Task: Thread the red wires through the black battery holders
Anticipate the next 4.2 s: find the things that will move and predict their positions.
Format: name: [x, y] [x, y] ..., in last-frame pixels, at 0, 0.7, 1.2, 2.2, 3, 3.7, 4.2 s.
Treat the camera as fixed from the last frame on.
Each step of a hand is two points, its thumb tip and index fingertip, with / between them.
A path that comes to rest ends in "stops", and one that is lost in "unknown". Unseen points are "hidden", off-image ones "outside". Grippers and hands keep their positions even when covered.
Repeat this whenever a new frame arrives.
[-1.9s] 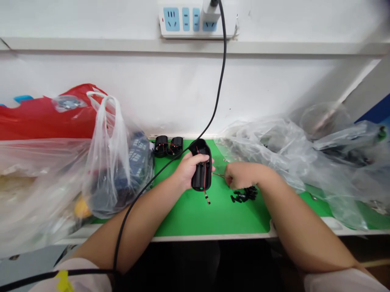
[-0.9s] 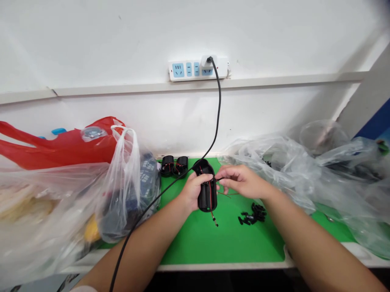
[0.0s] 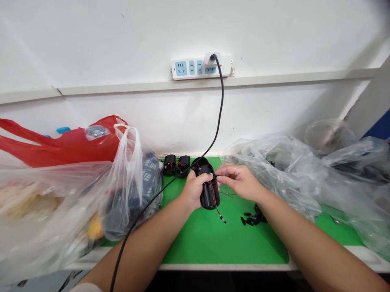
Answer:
black battery holder with red wire: [207, 184] [208, 185] [209, 185] [206, 183] [214, 194] [224, 184] [224, 184]
left hand: [213, 176]/[207, 171] [217, 178]/[210, 174] [219, 180]/[212, 173] [213, 177]/[208, 176] [223, 188]/[220, 182] [233, 200]/[232, 189] [234, 197]/[230, 189]
right hand: [217, 178]/[215, 178] [219, 180]/[220, 177] [219, 181]/[220, 179] [214, 182]/[211, 186] [230, 159]/[220, 157] [228, 162]/[218, 163] [231, 160]/[215, 165]

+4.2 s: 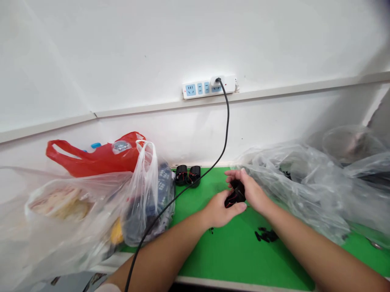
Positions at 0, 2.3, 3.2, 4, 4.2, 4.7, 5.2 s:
black battery holder with red wire: [194, 176] [259, 165] [221, 183] [219, 184] [218, 184] [217, 183] [222, 187]
left hand: [246, 208]/[242, 200] outside [225, 180]/[224, 177] [221, 177]/[222, 177] [220, 177]/[220, 176] [220, 176]/[216, 174] [226, 180]/[223, 174]
right hand: [240, 170]/[225, 175] [282, 189]/[283, 189] [254, 168]/[245, 165] [236, 198]/[230, 194] [236, 195]/[232, 191] [238, 196]/[233, 191] [232, 185]/[230, 188]

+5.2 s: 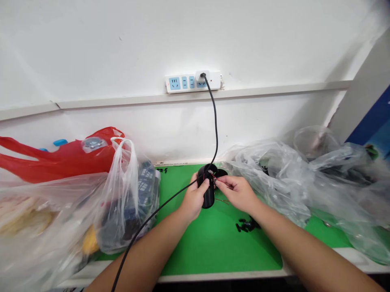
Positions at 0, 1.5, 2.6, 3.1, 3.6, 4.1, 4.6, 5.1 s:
left hand: [210, 179]/[207, 173] [214, 191]/[209, 179] [215, 192]/[210, 182] [215, 192]/[211, 182] [215, 193]/[211, 180] [213, 192]/[208, 178] [211, 190]/[207, 177] [212, 184]/[211, 182]
right hand: [216, 183]/[214, 186] [219, 189]/[216, 193] [221, 190]/[218, 188] [221, 191]/[218, 189] [219, 191]/[217, 188] [218, 193]/[211, 186] [217, 194]/[208, 187] [234, 186]/[239, 193]

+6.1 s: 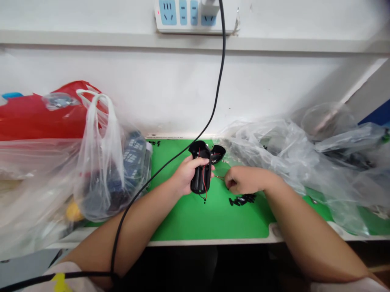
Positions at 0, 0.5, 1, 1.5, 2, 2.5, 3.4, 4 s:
small black plastic clip: hidden [220, 165] [217, 160] [212, 163] [212, 164] [209, 164] [211, 164] hidden
left hand: [208, 161]/[206, 160] [208, 162]/[203, 155] [207, 160]/[202, 154] [210, 162]/[201, 150] [211, 163]/[202, 148] [209, 163]/[199, 143] [209, 164]/[203, 149] [210, 166]/[203, 148]
right hand: [238, 191]/[235, 194] [224, 171]/[220, 167] [219, 161]/[215, 156] [215, 165]/[214, 161] [215, 166]/[214, 163] [211, 165]/[211, 163] [211, 170]/[208, 177] [211, 172]/[206, 175]

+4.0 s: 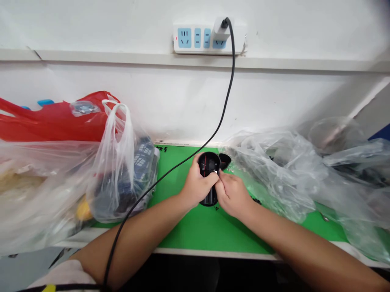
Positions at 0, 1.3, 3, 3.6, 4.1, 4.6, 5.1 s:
black battery holder with red wire: [209, 178] [225, 183] hidden hidden hidden hidden hidden
black battery holder with red wire: [224, 161] [224, 161] [213, 167] [218, 166] [224, 178] [220, 175] [214, 173]
left hand: [216, 174]/[210, 155] [233, 200]/[231, 186] unknown
right hand: [218, 180]/[212, 183] [240, 155]/[218, 162] [227, 162]/[225, 168] [233, 157]/[230, 165] [236, 161]/[233, 171] [232, 162]/[222, 157] [224, 169]/[220, 156]

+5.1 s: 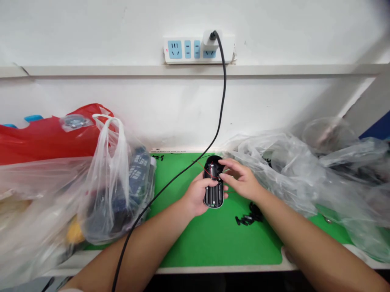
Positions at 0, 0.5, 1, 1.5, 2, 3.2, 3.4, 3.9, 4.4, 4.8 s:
small black plastic clip: hidden hidden hidden hidden hidden [240, 220] [240, 220] [240, 220] [225, 215] [225, 182]
left hand: [218, 184]/[217, 171] [224, 189]/[221, 174] [222, 184]/[223, 177] [218, 182]/[227, 176] [219, 180]/[223, 173] [223, 180]/[221, 178] [223, 180]/[222, 180] [222, 180]/[221, 180] [221, 181]/[220, 181] [216, 179]/[216, 176]
right hand: [223, 176]/[219, 163] [220, 176]/[224, 164] [237, 160]/[235, 156] [231, 162]/[226, 164] [230, 163]/[225, 167] [245, 219]/[237, 217] [246, 221]/[238, 221] [238, 209]/[235, 214] [231, 217]/[226, 221] [227, 190]/[223, 181]

